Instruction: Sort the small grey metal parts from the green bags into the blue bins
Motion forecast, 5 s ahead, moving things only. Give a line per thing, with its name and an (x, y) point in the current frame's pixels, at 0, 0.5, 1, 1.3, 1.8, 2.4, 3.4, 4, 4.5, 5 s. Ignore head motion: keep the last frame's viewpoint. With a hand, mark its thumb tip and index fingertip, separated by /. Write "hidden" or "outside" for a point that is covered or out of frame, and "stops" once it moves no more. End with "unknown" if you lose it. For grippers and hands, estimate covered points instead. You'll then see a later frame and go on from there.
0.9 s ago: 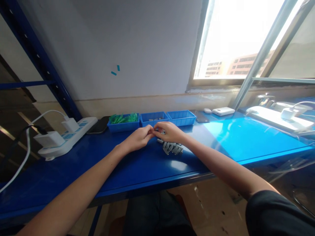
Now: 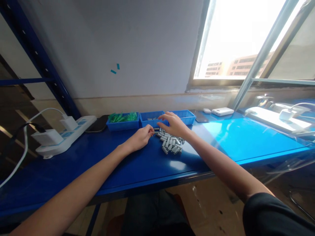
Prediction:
pile of small grey metal parts: (170, 142) (170, 142) (170, 142) (170, 142) (170, 142) (170, 142) (173, 143) (163, 146) (149, 146) (148, 146)
left hand: (154, 133)/(153, 135) (156, 134)/(159, 132) (151, 130)/(152, 130) (152, 125)/(153, 125) (156, 130)/(157, 128) (155, 124)/(151, 124) (174, 133)/(173, 128) (168, 134)/(168, 133) (156, 131)/(160, 132) (145, 134)/(150, 133)
right hand: (158, 125)/(158, 122) (163, 112)/(162, 110) (154, 131)/(153, 126) (154, 128)/(154, 126) (166, 111)/(165, 105) (157, 128)/(156, 126) (179, 163)/(169, 131) (164, 155)/(157, 127) (150, 157)/(143, 127) (151, 142)/(146, 132)

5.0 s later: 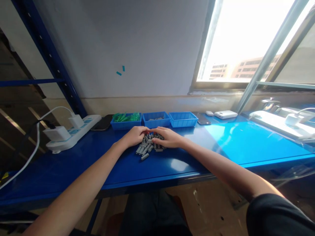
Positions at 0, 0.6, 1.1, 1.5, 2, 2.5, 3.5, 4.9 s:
left hand: (147, 134)/(152, 133) (141, 134)/(143, 135) (143, 127)/(144, 129) (150, 123)/(150, 123) (145, 135)/(144, 136) (150, 125)/(149, 127) (153, 124)/(150, 129) (151, 128)/(148, 124)
right hand: (152, 141)/(148, 132) (149, 135)/(147, 134) (148, 134)/(148, 129) (152, 124)/(151, 124) (171, 116)/(172, 114) (150, 129)/(150, 127) (150, 129)/(150, 129) (151, 130)/(151, 130)

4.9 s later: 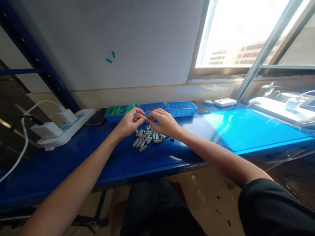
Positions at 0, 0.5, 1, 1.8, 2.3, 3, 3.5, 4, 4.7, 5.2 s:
grey metal cylinder: hidden hidden hidden hidden hidden hidden hidden hidden (140, 127) (170, 86)
left hand: (148, 119)/(144, 115) (143, 126)/(142, 127) (139, 124)/(138, 126) (138, 130)/(138, 131) (140, 130)/(138, 131) (148, 117)/(144, 115) (138, 128)/(136, 128) (146, 120)/(143, 115) (140, 128)/(139, 129) (140, 128)/(144, 125)
right hand: (147, 121)/(147, 121) (171, 105)/(174, 98) (146, 127)/(146, 122) (180, 100)/(184, 96) (145, 130)/(145, 123) (146, 121)/(147, 120) (176, 104)/(177, 102) (146, 123)/(145, 122) (150, 120)/(150, 113) (167, 92)/(165, 90)

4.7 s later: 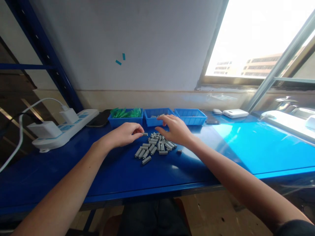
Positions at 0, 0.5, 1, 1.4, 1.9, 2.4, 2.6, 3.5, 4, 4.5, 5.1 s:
grey metal cylinder: (145, 134) (184, 93) hidden hidden hidden hidden hidden hidden hidden hidden hidden
grey metal cylinder: hidden hidden hidden (162, 114) (169, 115) hidden hidden hidden hidden hidden hidden
left hand: (146, 135)/(144, 136) (146, 136)/(149, 132) (151, 128)/(151, 129) (152, 124)/(154, 128) (154, 128)/(151, 130) (155, 123)/(154, 128) (157, 124)/(155, 130) (155, 127)/(153, 130) (154, 133)/(151, 135) (153, 133)/(153, 133) (152, 133)/(151, 136)
right hand: (157, 128)/(157, 120) (180, 100)/(178, 97) (155, 129)/(155, 124) (166, 116)/(165, 119) (168, 118)/(169, 116) (155, 126)/(158, 129) (156, 127)/(157, 129) (153, 132)/(150, 125) (190, 105)/(190, 100) (157, 130)/(157, 126) (157, 133)/(155, 135)

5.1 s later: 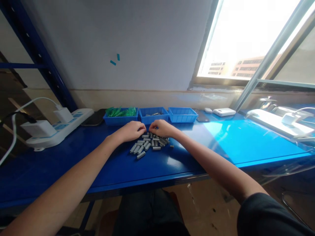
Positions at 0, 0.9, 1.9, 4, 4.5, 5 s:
left hand: (145, 131)/(145, 134) (149, 134)/(147, 135) (152, 121)/(151, 121) unknown
right hand: (151, 131)/(149, 132) (156, 121)/(155, 122) (162, 112)/(163, 112) (166, 109)/(164, 110) (163, 113)/(163, 114) (150, 128)/(150, 127)

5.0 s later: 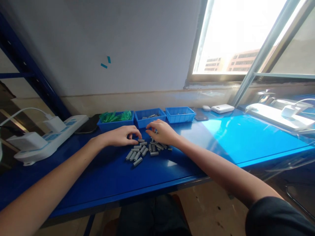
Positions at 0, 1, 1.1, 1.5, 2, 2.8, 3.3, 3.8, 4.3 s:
left hand: (140, 141)/(141, 139) (141, 137)/(141, 136) (140, 140)/(142, 138) (140, 139)/(140, 138) (133, 133)/(139, 132) (137, 136)/(142, 137) (147, 132)/(152, 131) (148, 135)/(149, 136) (149, 136)/(151, 136)
right hand: (147, 131)/(146, 130) (155, 117)/(155, 116) (155, 121)/(155, 121) (161, 130)/(155, 131) (161, 133)/(154, 133) (179, 100)/(177, 100) (154, 128)/(152, 127) (158, 135)/(155, 136) (174, 102)/(171, 100)

